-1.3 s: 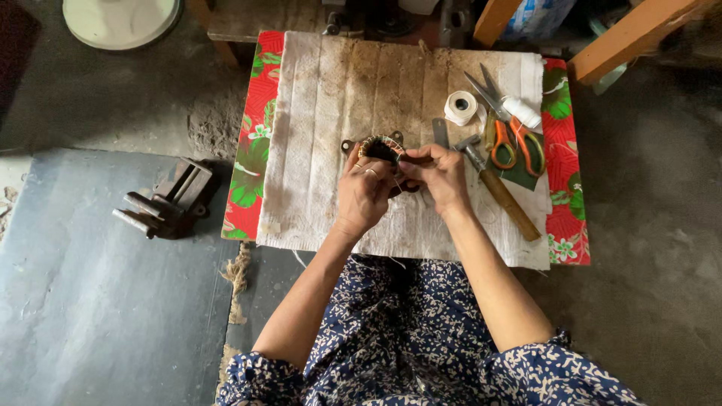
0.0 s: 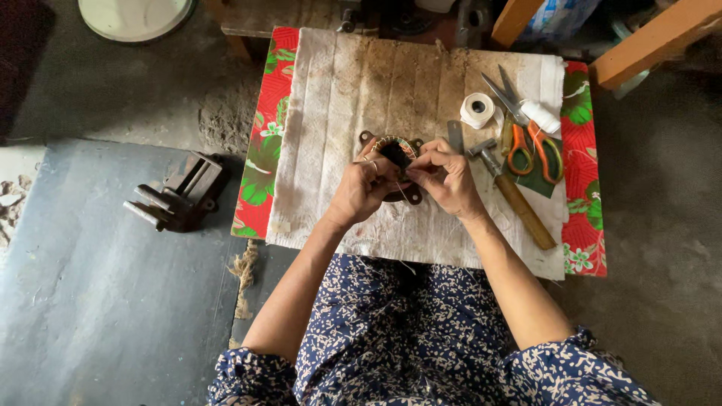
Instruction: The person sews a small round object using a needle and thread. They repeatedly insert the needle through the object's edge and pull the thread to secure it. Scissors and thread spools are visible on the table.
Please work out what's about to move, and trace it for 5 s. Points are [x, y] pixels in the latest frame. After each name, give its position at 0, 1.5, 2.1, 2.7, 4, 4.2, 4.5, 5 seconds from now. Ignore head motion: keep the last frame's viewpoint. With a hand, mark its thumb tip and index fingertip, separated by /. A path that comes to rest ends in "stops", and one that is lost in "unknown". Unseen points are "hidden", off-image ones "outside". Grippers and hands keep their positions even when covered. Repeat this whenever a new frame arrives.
white thread: [403, 192] [408, 189] [410, 186] [408, 169] stops
left hand: [402, 185]/[392, 183] [399, 177]/[390, 173] [400, 170]/[389, 167] [398, 147]/[389, 148] stops
right hand: [410, 177]/[411, 170] [497, 185]/[506, 181] [496, 156]/[507, 157] [440, 192]/[441, 192] [426, 198]/[432, 208] [427, 195]/[432, 204] stops

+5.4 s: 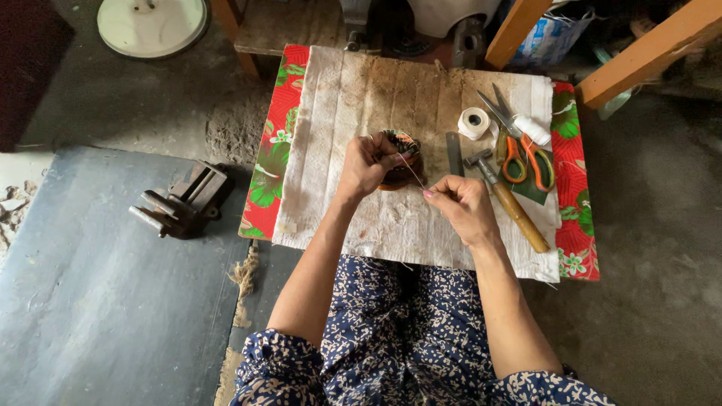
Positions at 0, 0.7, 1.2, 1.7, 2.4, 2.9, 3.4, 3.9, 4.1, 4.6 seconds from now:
white thread: [413, 173] [412, 183] [414, 187] stops
thin copper wire needle: hidden hidden hidden [404, 156] hidden hidden hidden hidden hidden [428, 145]
left hand: [404, 156]/[394, 159] [405, 178]/[396, 174] [408, 186]/[398, 183] stops
right hand: [426, 195]/[431, 202] [417, 199]/[420, 202] [415, 194]/[430, 184] [434, 153]/[410, 152] [427, 168]/[411, 168] [414, 171]/[406, 176] [406, 168]/[410, 175] [407, 164]/[405, 156] [410, 167]/[409, 153] [440, 127]/[442, 126]

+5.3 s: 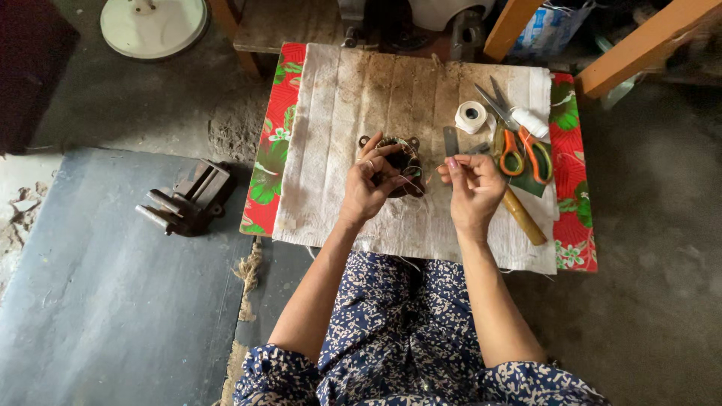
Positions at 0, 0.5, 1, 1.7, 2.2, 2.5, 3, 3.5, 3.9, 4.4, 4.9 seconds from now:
white thread: [414, 185] [411, 190] [425, 193] [461, 178] [495, 202] [417, 179] [430, 171] [410, 174] [413, 170] [414, 163] [408, 185]
thin copper wire needle: [434, 167] [417, 176] hidden hidden hidden hidden hidden hidden hidden hidden hidden
right hand: [453, 160]/[457, 160] [424, 181]/[428, 180] [441, 192]/[431, 185] [545, 176]/[528, 166] unknown

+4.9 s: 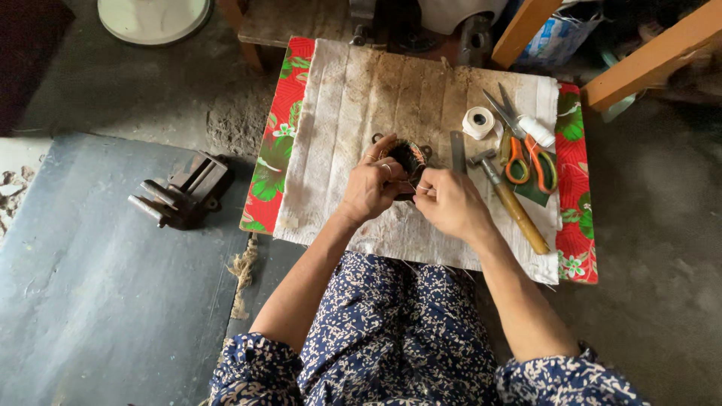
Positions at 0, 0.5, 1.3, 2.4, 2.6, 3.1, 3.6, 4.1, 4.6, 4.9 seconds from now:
white thread: [413, 187] [408, 183] [401, 178] [409, 179] [411, 179] [412, 175] [408, 191] [415, 186] stops
right hand: [418, 196]/[425, 197] [423, 182]/[433, 190] [404, 176]/[427, 178] [419, 172]/[440, 175] [419, 169]/[439, 172] [418, 162]/[437, 162] [352, 281]/[375, 275] [421, 185]/[419, 173] [421, 179]/[424, 168] [418, 176]/[418, 164]

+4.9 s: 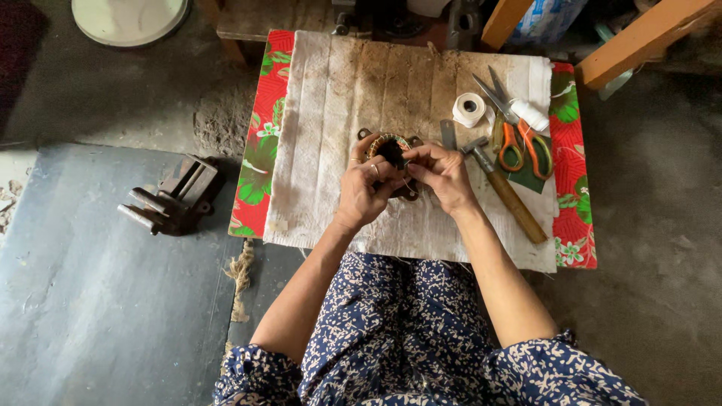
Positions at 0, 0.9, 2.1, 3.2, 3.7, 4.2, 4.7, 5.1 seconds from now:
white thread: [407, 184] [407, 182] [407, 184] [409, 180] [413, 169] stops
left hand: [404, 182]/[399, 177] [402, 178]/[404, 175] [403, 178]/[399, 174] [403, 172]/[398, 165] [400, 156]/[392, 147] stops
right hand: [408, 170]/[407, 159] [413, 168]/[416, 158] [405, 193]/[411, 186] [433, 150]/[437, 148] [446, 189]/[449, 191] [432, 185]/[435, 187] stops

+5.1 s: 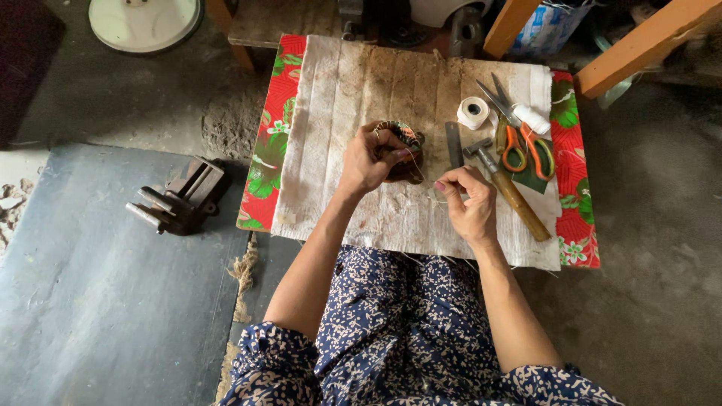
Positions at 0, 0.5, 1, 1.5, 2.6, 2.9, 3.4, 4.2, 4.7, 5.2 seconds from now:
thin copper wire needle: [430, 187] [431, 187] [433, 182] [422, 174] hidden hidden hidden [446, 159] [427, 162] [424, 164]
left hand: [405, 156]/[400, 145] [404, 156]/[399, 146] [406, 159]/[401, 149] [407, 162]/[401, 153] [409, 175]/[403, 165] stops
right hand: [439, 181]/[443, 182] [438, 180]/[441, 182] [443, 176]/[445, 176] [428, 175]/[433, 174] [412, 149]/[405, 154] [411, 155]/[389, 151] [403, 152]/[407, 147] [467, 151]/[472, 159] [441, 162]/[446, 169] [437, 167]/[440, 176]

